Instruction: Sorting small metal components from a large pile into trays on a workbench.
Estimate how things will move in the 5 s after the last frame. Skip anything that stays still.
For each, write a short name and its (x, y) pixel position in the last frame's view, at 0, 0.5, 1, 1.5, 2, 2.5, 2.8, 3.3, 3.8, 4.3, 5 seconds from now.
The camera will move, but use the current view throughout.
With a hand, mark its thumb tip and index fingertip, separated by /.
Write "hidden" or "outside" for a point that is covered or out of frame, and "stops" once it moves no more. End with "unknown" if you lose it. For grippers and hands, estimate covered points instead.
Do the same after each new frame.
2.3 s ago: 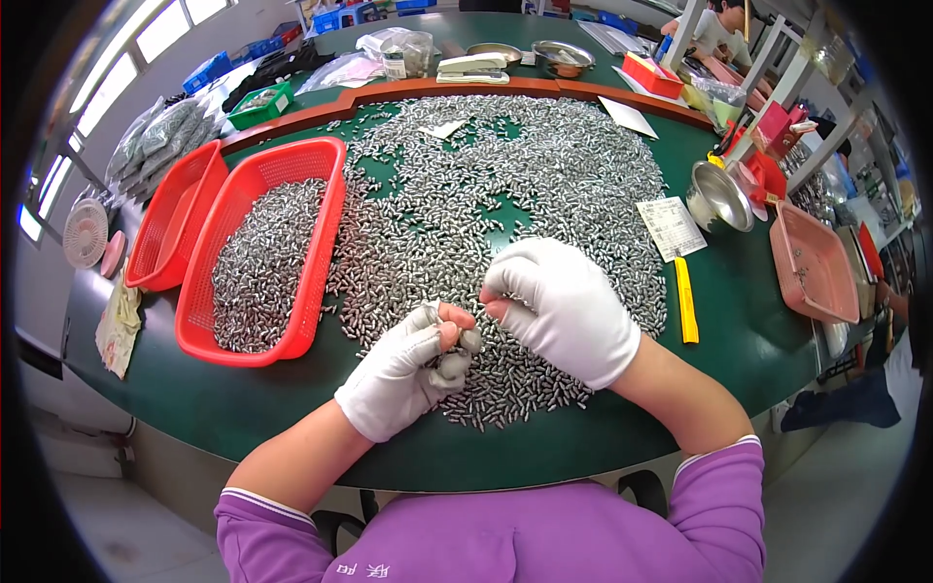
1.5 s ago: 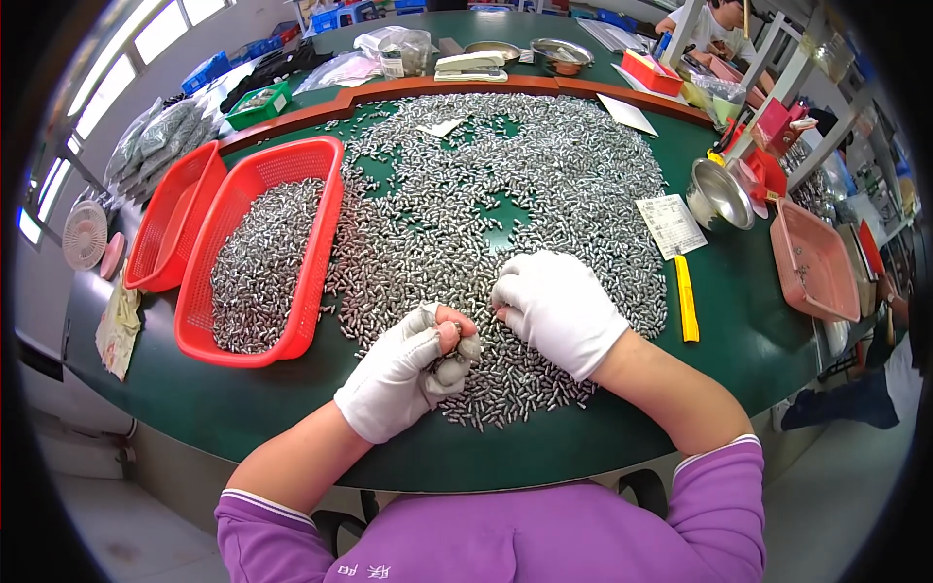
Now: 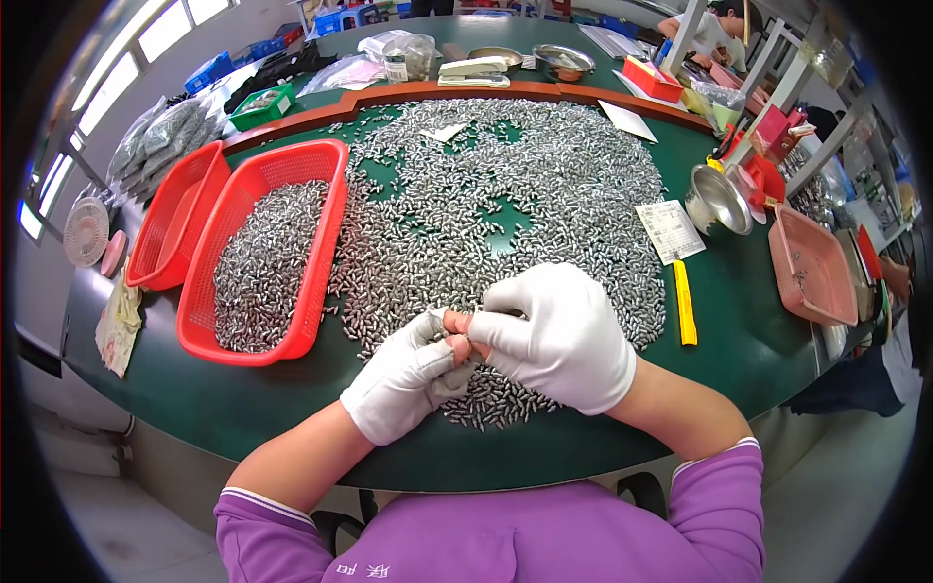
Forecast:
right hand: (481, 339)/(489, 330) (486, 328)/(489, 309) (509, 321)/(511, 311) (484, 334)/(488, 315) (498, 314)/(482, 278) (496, 311)/(498, 302) (477, 342)/(468, 327) (503, 321)/(510, 313) (500, 319)/(501, 311) (479, 331)/(474, 313) (480, 342)/(488, 327)

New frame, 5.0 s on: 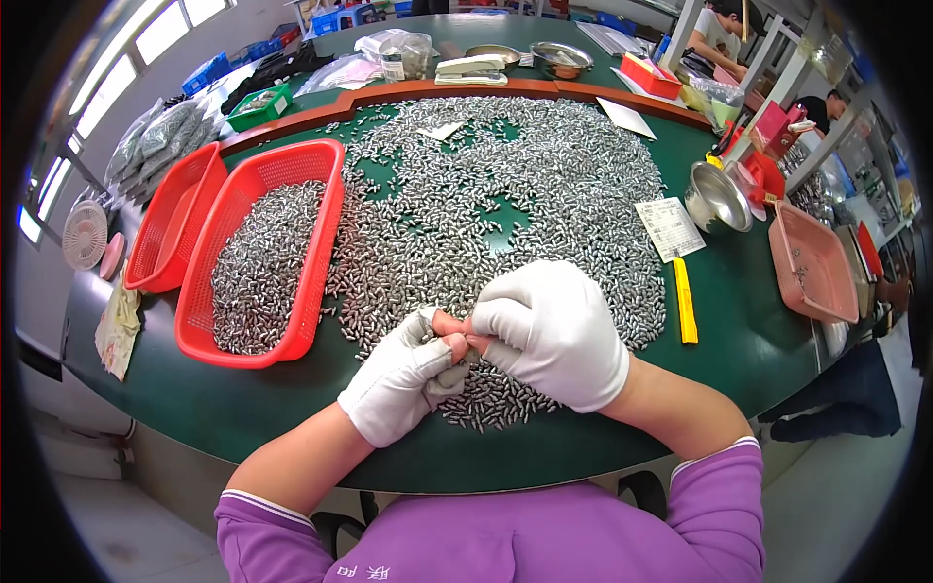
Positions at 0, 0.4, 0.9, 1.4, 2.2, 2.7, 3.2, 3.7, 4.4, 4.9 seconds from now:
left hand: (460, 340)/(457, 337) (457, 342)/(460, 334) (446, 324)/(458, 326) (452, 339)/(464, 327) (450, 328)/(455, 325) (449, 329)/(462, 321) (450, 328)/(455, 324) (447, 327)/(455, 321) (463, 340)/(462, 329) (447, 323)/(460, 328)
right hand: (478, 341)/(485, 327) (497, 303)/(512, 295) (507, 338)/(513, 325) (486, 323)/(484, 309) (507, 320)/(503, 299) (488, 319)/(488, 307) (483, 327)/(475, 312) (501, 327)/(504, 315) (478, 341)/(474, 321) (488, 324)/(482, 310)

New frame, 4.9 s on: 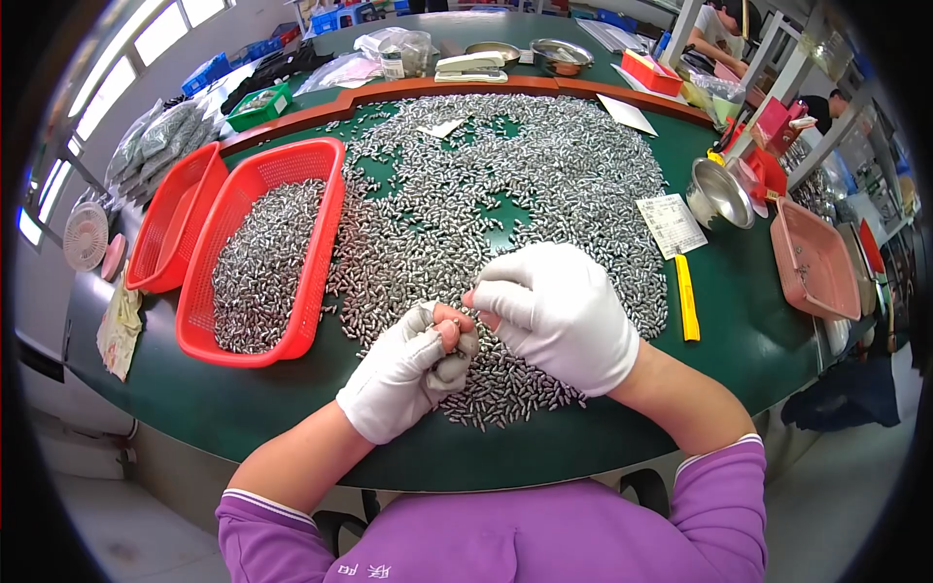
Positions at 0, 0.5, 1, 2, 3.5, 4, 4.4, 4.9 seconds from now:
yellow utility knife: (687, 297) (687, 297) (687, 297) (687, 297) (513, 465) (484, 467) (482, 467) (537, 398)
handful of small metal components: (449, 344) (453, 352) (455, 352) (247, 211) hidden hidden hidden hidden
handful of small metal components: hidden hidden hidden hidden (435, 438) (438, 439) (438, 443) (448, 410)
left hand: (447, 322)/(460, 326) (459, 344)/(455, 334) (460, 343)/(454, 334) (258, 190)/(263, 190) (427, 444)/(424, 440) (426, 442)/(420, 442) (429, 446)/(419, 448) (463, 421)/(460, 411)
right hand: (488, 322)/(483, 308) (479, 344)/(484, 327) (482, 337)/(497, 330) (665, 264)/(676, 228) (532, 489)/(516, 436) (505, 490)/(480, 440) (504, 492)/(475, 444) (514, 458)/(521, 365)

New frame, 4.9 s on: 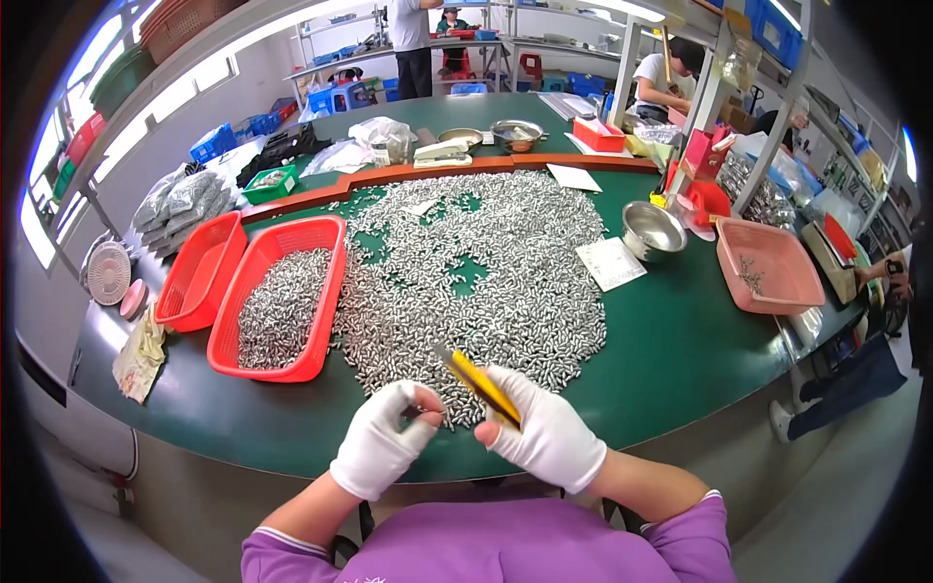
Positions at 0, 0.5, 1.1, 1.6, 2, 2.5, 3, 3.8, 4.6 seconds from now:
yellow utility knife: (484, 388) (570, 282) (593, 280) stops
handful of small metal components: (424, 411) (444, 359) (422, 350) (431, 353) (427, 353) (422, 342) (429, 361) (427, 352) (429, 349)
left hand: (436, 421)/(433, 412) (452, 356)/(443, 351) (420, 348)/(416, 340) (426, 353)/(432, 343) (418, 345)/(435, 346) (416, 337)/(425, 342) (429, 356)/(443, 351) (421, 343)/(438, 346) (423, 343)/(434, 349)
right hand: (470, 435)/(477, 373) (574, 298)/(569, 268) (471, 347)/(473, 339) (444, 349)/(446, 337) (438, 353)/(433, 339) (469, 347)/(473, 339) (443, 356)/(437, 339) (455, 333)/(456, 323) (463, 356)/(464, 347)

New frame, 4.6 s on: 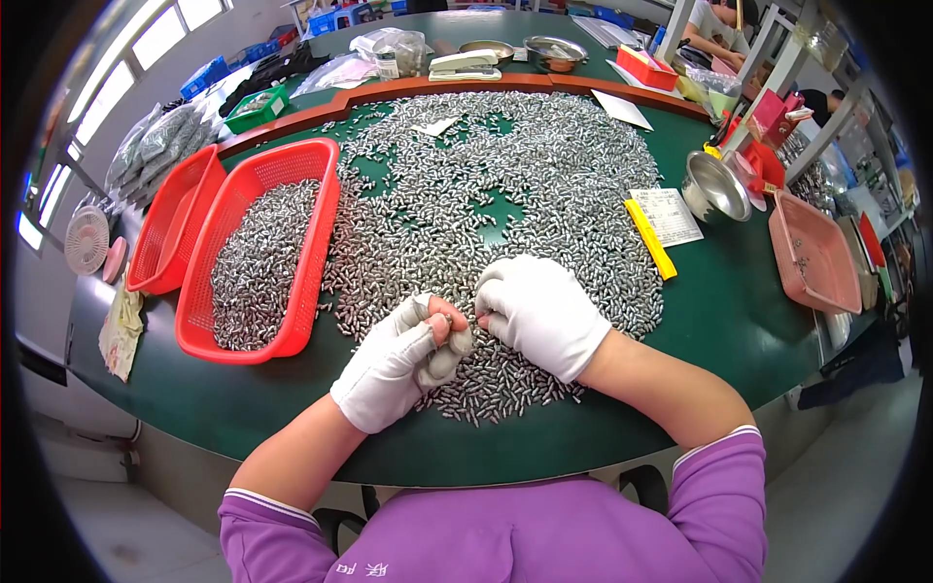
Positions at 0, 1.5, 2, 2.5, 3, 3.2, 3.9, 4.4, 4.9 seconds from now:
yellow utility knife: (650, 239) (650, 239) (650, 239) (648, 239) (549, 446) (504, 466) (468, 468) (470, 466) (681, 287)
handful of small metal components: (448, 325) (446, 324) (448, 320) (416, 312) (424, 443) (420, 441) (423, 441) (421, 442) (403, 376)
left hand: (441, 318)/(454, 322) (435, 316)/(449, 327) (437, 316)/(448, 324) (414, 312)/(406, 304) (420, 452)/(412, 443) (417, 451)/(412, 442) (412, 446)/(407, 444) (414, 450)/(406, 447) (412, 382)/(409, 374)
right hand: (486, 321)/(489, 310) (498, 346)/(496, 328) (488, 310)/(484, 287) (640, 252)/(654, 235) (554, 472)/(545, 419) (530, 495)/(499, 440) (498, 498)/(456, 448) (503, 497)/(462, 446) (675, 316)/(677, 249)

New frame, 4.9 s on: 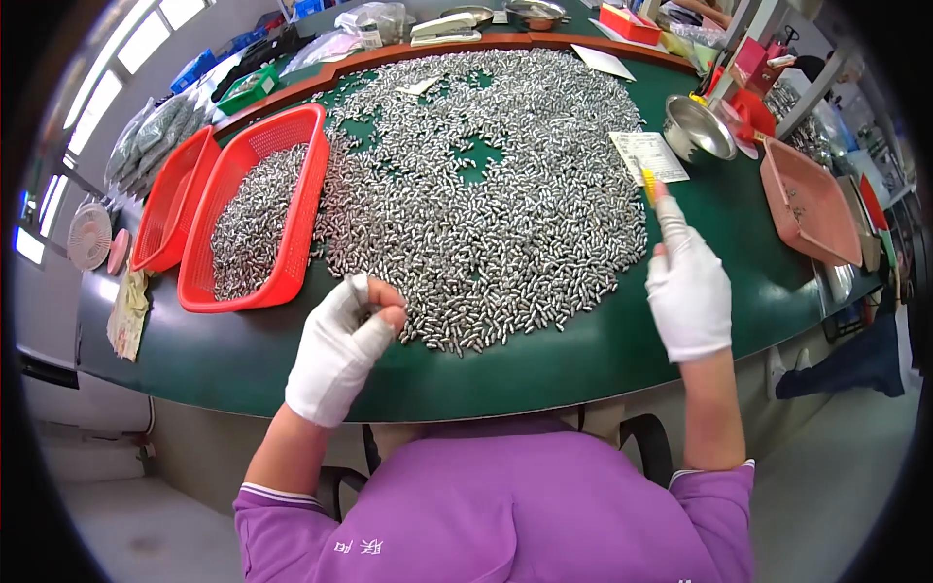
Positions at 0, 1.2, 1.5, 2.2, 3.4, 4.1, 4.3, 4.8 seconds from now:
handful of small metal components: (391, 308) (442, 246) (445, 248) (446, 247) (440, 251) (438, 255) (448, 261) (445, 258)
left hand: (400, 312)/(397, 306) (438, 248)/(434, 252) (440, 254)/(435, 256) (441, 251)/(436, 253) (445, 257)/(457, 206) (444, 253)/(456, 216) (448, 258)/(462, 241) (444, 263)/(467, 217)
right hand: (665, 250)/(660, 180) (447, 238)/(433, 232) (452, 226)/(433, 239) (450, 236)/(434, 234) (496, 256)/(497, 240) (488, 221)/(487, 208) (477, 258)/(476, 238) (500, 239)/(487, 227)

